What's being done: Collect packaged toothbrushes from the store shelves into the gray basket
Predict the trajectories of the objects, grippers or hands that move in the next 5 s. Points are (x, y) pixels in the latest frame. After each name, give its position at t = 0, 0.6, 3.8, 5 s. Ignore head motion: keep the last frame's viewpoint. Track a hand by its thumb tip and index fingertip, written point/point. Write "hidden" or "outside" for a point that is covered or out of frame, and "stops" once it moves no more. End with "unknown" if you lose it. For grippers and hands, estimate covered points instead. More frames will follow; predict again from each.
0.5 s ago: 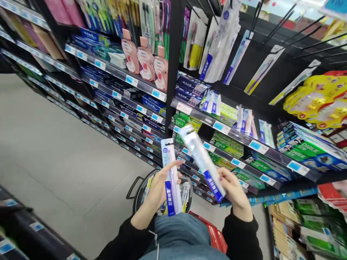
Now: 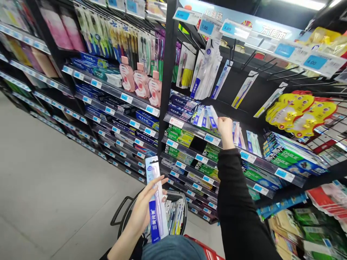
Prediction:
light blue toothbrush pack: (213, 118) (204, 114) hidden hidden
bunch of white-backed toothbrush packs: (201, 116) (201, 116) (212, 128) (128, 194)
left hand: (160, 185)/(163, 176) (164, 183)/(163, 173) (218, 112)/(215, 119) (139, 202)/(137, 202)
right hand: (220, 119)/(216, 120) (210, 113)/(210, 113) (235, 172)/(232, 172) (186, 201)/(190, 198)

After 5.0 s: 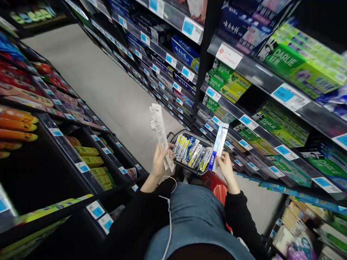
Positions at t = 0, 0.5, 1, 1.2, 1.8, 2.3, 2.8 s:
bunch of white-backed toothbrush packs: (162, 136) (167, 158) (173, 160) (181, 159) (180, 156) (182, 154) (192, 152)
blue and white toothbrush pack: (219, 146) (194, 154) (192, 151) (191, 150) (191, 150) hidden hidden
left hand: (171, 148)/(170, 146) (174, 161)/(171, 160) (179, 164)/(177, 163) (185, 162)/(183, 161) (181, 163)/(182, 161) (183, 161)/(181, 157) (189, 158)/(190, 153)
right hand: (215, 157)/(219, 156) (193, 159)/(197, 161) unknown

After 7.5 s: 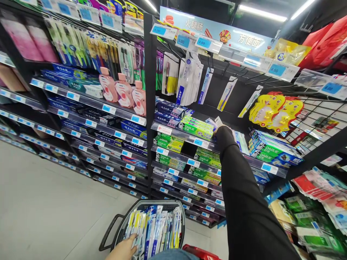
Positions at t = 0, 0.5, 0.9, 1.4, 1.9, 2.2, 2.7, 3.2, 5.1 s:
pale blue toothbrush pack: hidden (220, 116) (235, 114) (169, 180) (178, 190) (188, 200) (174, 230) (155, 231) (150, 235)
white-backed toothbrush pack: hidden (223, 114) (243, 112) (176, 183) (146, 207) (131, 227) (136, 252) outside (154, 226)
blue and purple toothbrush pack: hidden hidden (231, 116) (163, 186) (135, 216) (118, 239) outside outside outside
blue and purple toothbrush pack: hidden hidden hidden (157, 189) (127, 222) (111, 246) outside outside outside
left hand: (133, 245)/(137, 236) (132, 246)/(136, 236) (150, 228)/(153, 221) (171, 185)/(180, 178) (150, 212)/(151, 202) (134, 228)/(131, 223) outside outside outside
right hand: (212, 132)/(217, 128) (219, 123)/(226, 120) (231, 128)/(236, 122) (163, 207)/(167, 185) (171, 211)/(171, 211) (190, 210)/(192, 212) (174, 243)/(177, 245) (155, 240)/(155, 243) (156, 226)/(157, 228)

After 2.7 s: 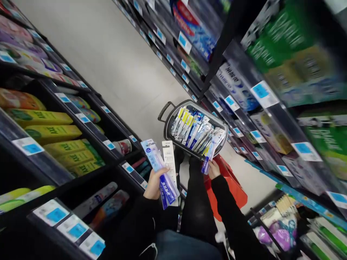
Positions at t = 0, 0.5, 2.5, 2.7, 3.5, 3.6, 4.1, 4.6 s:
pale blue toothbrush pack: (211, 150) (193, 131) (189, 134) (189, 134) (189, 134) (189, 134) hidden hidden
white-backed toothbrush pack: (170, 168) (171, 155) (194, 130) (193, 130) (193, 131) (193, 131) hidden hidden
blue and purple toothbrush pack: (160, 172) (166, 164) (167, 152) (167, 153) (174, 145) (175, 145) (185, 138) (192, 130)
blue and purple toothbrush pack: (156, 173) (163, 166) (165, 154) (165, 155) (171, 147) (172, 148) (175, 149) (167, 142)
left hand: (172, 168)/(169, 162) (173, 161)/(171, 160) (173, 149)/(172, 147) (173, 150)/(172, 148) (179, 148)/(176, 145) (180, 149)/(178, 146) (177, 146)/(178, 145) (167, 140)/(168, 143)
right hand: (207, 159)/(209, 160) (191, 135)/(191, 136) (194, 129)/(195, 132) unknown

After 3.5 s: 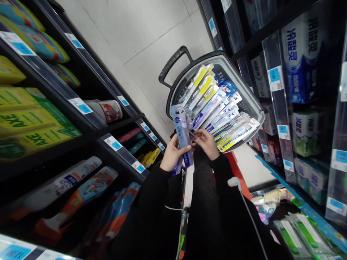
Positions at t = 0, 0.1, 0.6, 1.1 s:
blue and purple toothbrush pack: (184, 136) (185, 136) (204, 126) (211, 112)
blue and purple toothbrush pack: (178, 139) (179, 140) (184, 142) (171, 125)
left hand: (192, 145)/(187, 136) (194, 145)/(189, 137) (189, 138)/(188, 135) (172, 123)/(172, 126)
right hand: (194, 136)/(195, 133) (191, 142)/(193, 138) (205, 130)/(207, 131) (204, 114)/(204, 117)

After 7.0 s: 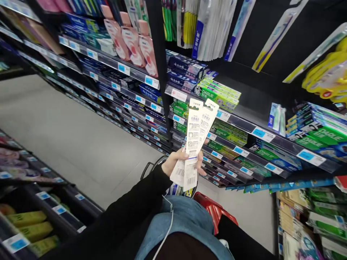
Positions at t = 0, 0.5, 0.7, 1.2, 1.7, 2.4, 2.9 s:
bunch of pink and blue toothbrush packs: (194, 143) (182, 155) (191, 154) (217, 169) (209, 169) (206, 168) (209, 172)
left hand: (190, 158)/(206, 139) (189, 169)/(191, 152) (196, 169)/(195, 160) (216, 174)/(213, 159) (206, 177)/(202, 165) (202, 174)/(204, 166) (196, 165)/(196, 166)

